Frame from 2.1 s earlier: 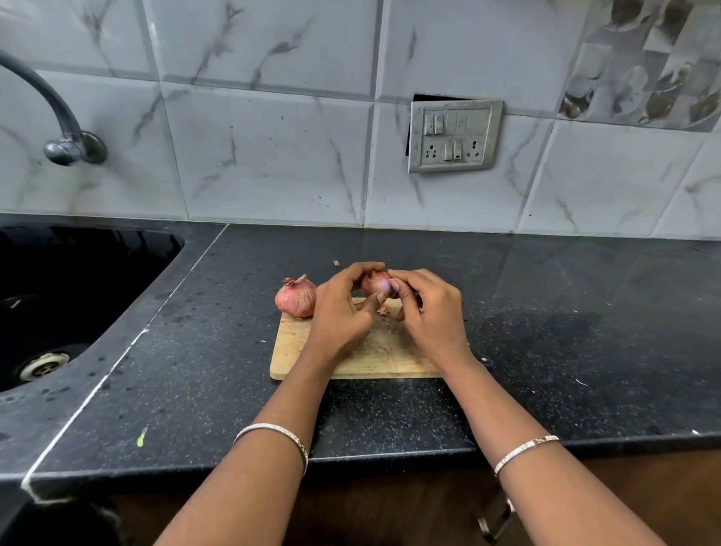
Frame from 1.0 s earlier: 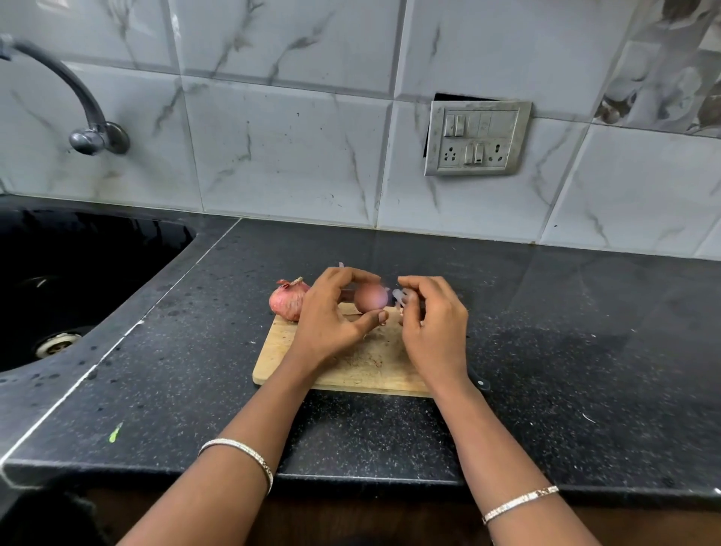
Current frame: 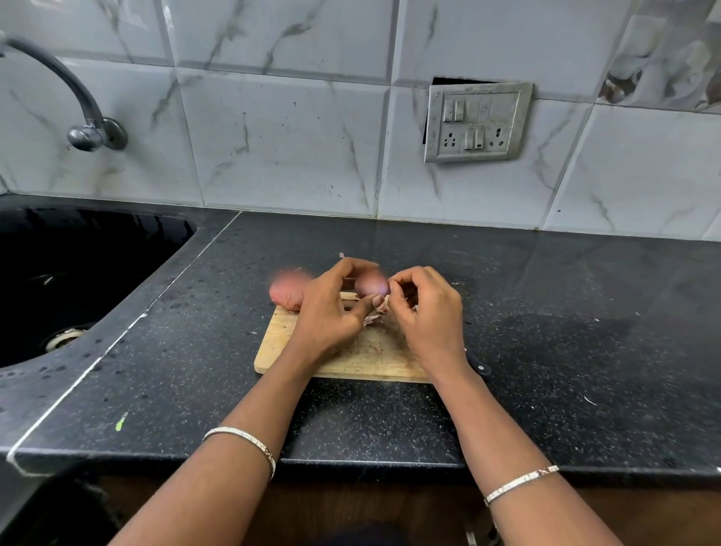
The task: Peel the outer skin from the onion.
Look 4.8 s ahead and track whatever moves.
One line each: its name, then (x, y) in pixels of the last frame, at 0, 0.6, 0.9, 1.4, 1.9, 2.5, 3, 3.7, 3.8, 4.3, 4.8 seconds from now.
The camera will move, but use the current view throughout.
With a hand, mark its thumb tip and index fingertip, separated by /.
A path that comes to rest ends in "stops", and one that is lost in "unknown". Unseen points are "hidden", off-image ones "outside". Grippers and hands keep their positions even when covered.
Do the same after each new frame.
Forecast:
right hand: (394, 285)/(395, 288) (387, 286)/(383, 281) (389, 286)/(390, 290) (415, 284)/(409, 274) (393, 277)/(388, 272) (391, 283)/(385, 281) (403, 284)/(392, 280) (389, 284)/(387, 278) (389, 285)/(388, 282) (401, 283)/(401, 285) (389, 286)/(386, 282)

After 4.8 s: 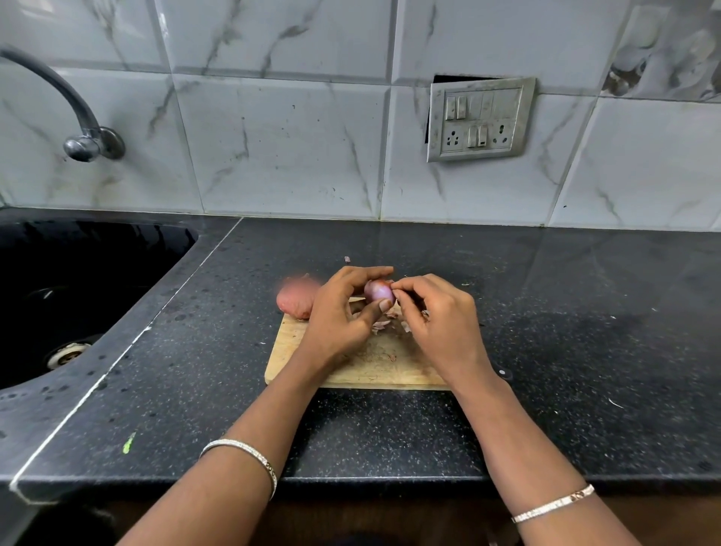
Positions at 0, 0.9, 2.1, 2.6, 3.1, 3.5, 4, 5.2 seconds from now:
left hand: (387, 299)/(388, 268) (388, 294)/(384, 262) (390, 308)/(387, 271) (402, 320)/(392, 282) (395, 309)/(388, 279) (391, 318)/(373, 283) (391, 311)/(385, 276) (394, 311)/(381, 282)
right hand: (400, 291)/(397, 286) (414, 287)/(409, 283) (399, 295)/(394, 300) (403, 293)/(401, 295) (410, 283)/(408, 289) (408, 288)/(415, 295) (384, 300)/(385, 281) (380, 299)/(380, 282)

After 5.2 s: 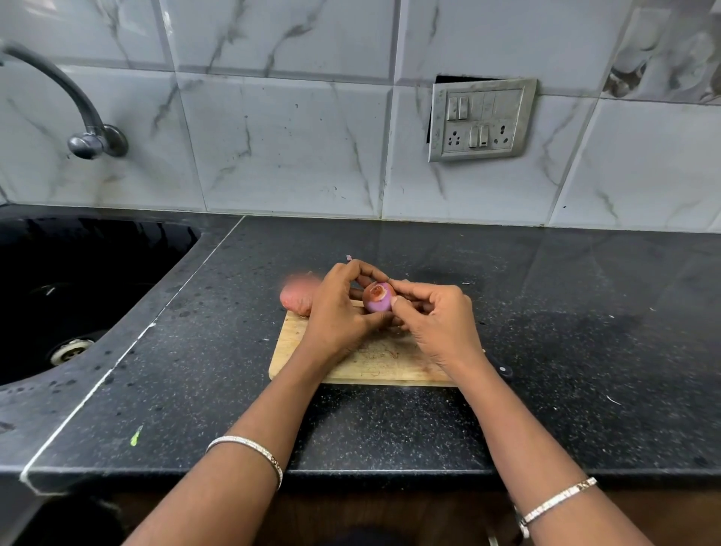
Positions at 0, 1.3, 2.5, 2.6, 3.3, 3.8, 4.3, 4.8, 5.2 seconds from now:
left hand: (396, 309)/(383, 280) (400, 311)/(382, 281) (394, 306)/(387, 275) (396, 307)/(387, 276) (390, 311)/(386, 274) (393, 307)/(386, 279) (395, 301)/(391, 265) (391, 294)/(390, 272) (395, 296)/(396, 278)
right hand: (383, 296)/(383, 280) (396, 294)/(398, 297) (397, 286)/(397, 278) (400, 286)/(397, 277) (395, 292)/(400, 269) (390, 294)/(401, 272) (406, 288)/(403, 289) (414, 297)/(406, 277) (404, 286)/(399, 285)

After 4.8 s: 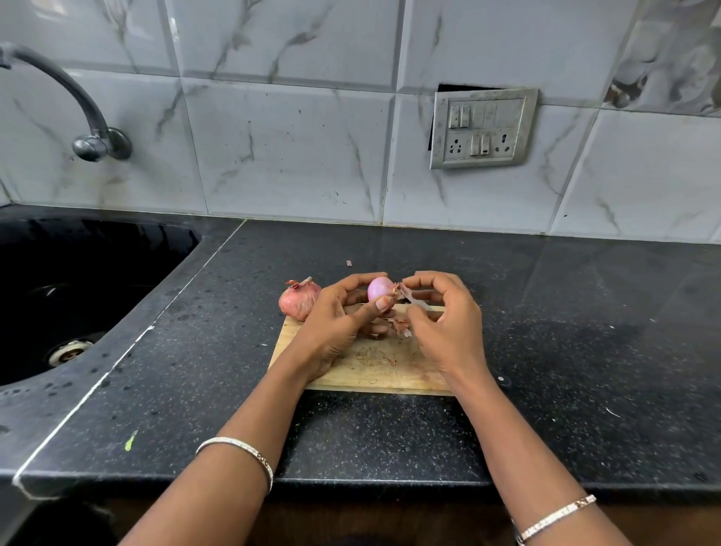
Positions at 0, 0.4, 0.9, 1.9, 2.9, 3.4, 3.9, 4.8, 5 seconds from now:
left hand: (390, 301)/(389, 279) (393, 303)/(395, 285) (384, 291)/(400, 293) (379, 289)/(393, 289) (381, 286)/(388, 283) (388, 300)/(393, 283) (392, 301)/(390, 280) (391, 302)/(391, 282) (388, 295)/(391, 283)
right hand: (413, 305)/(405, 285) (403, 293)/(398, 292) (418, 303)/(404, 291) (393, 296)/(399, 294) (388, 297)/(398, 290) (402, 300)/(403, 300) (393, 292)/(399, 290) (412, 300)/(407, 282) (397, 295)/(394, 285)

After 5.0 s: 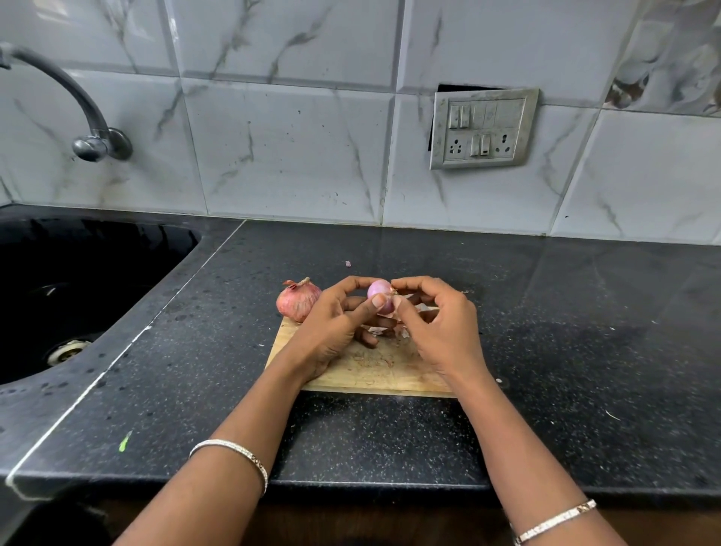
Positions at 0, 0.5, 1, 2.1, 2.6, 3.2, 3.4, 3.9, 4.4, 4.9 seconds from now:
left hand: (386, 296)/(389, 284) (382, 295)/(393, 298) (380, 291)/(395, 301) (381, 291)/(398, 299) (390, 300)/(401, 298) (386, 302)/(392, 292) (391, 305)/(395, 295) (388, 306)/(386, 280) (391, 322)/(385, 287) (392, 328)/(381, 290)
right hand: (395, 296)/(392, 285) (407, 303)/(395, 289) (394, 298)/(391, 292) (393, 293)/(392, 283) (398, 297)/(406, 312) (394, 300)/(392, 299) (391, 304)/(400, 310) (390, 297)/(389, 284) (402, 297)/(396, 291) (398, 297)/(394, 292)

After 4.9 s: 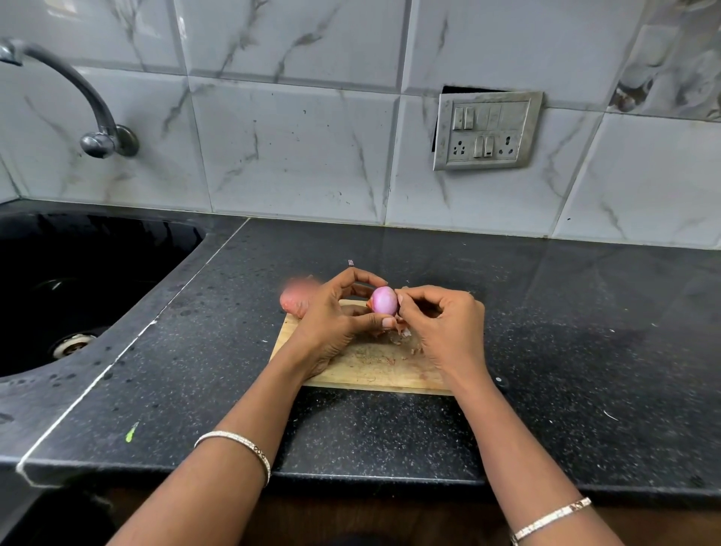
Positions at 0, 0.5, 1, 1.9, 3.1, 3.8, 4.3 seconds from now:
right hand: (400, 295)/(396, 291) (394, 296)/(390, 290) (396, 299)/(391, 292) (394, 299)/(393, 290) (396, 302)/(396, 305) (396, 303)/(394, 302) (407, 302)/(406, 302)

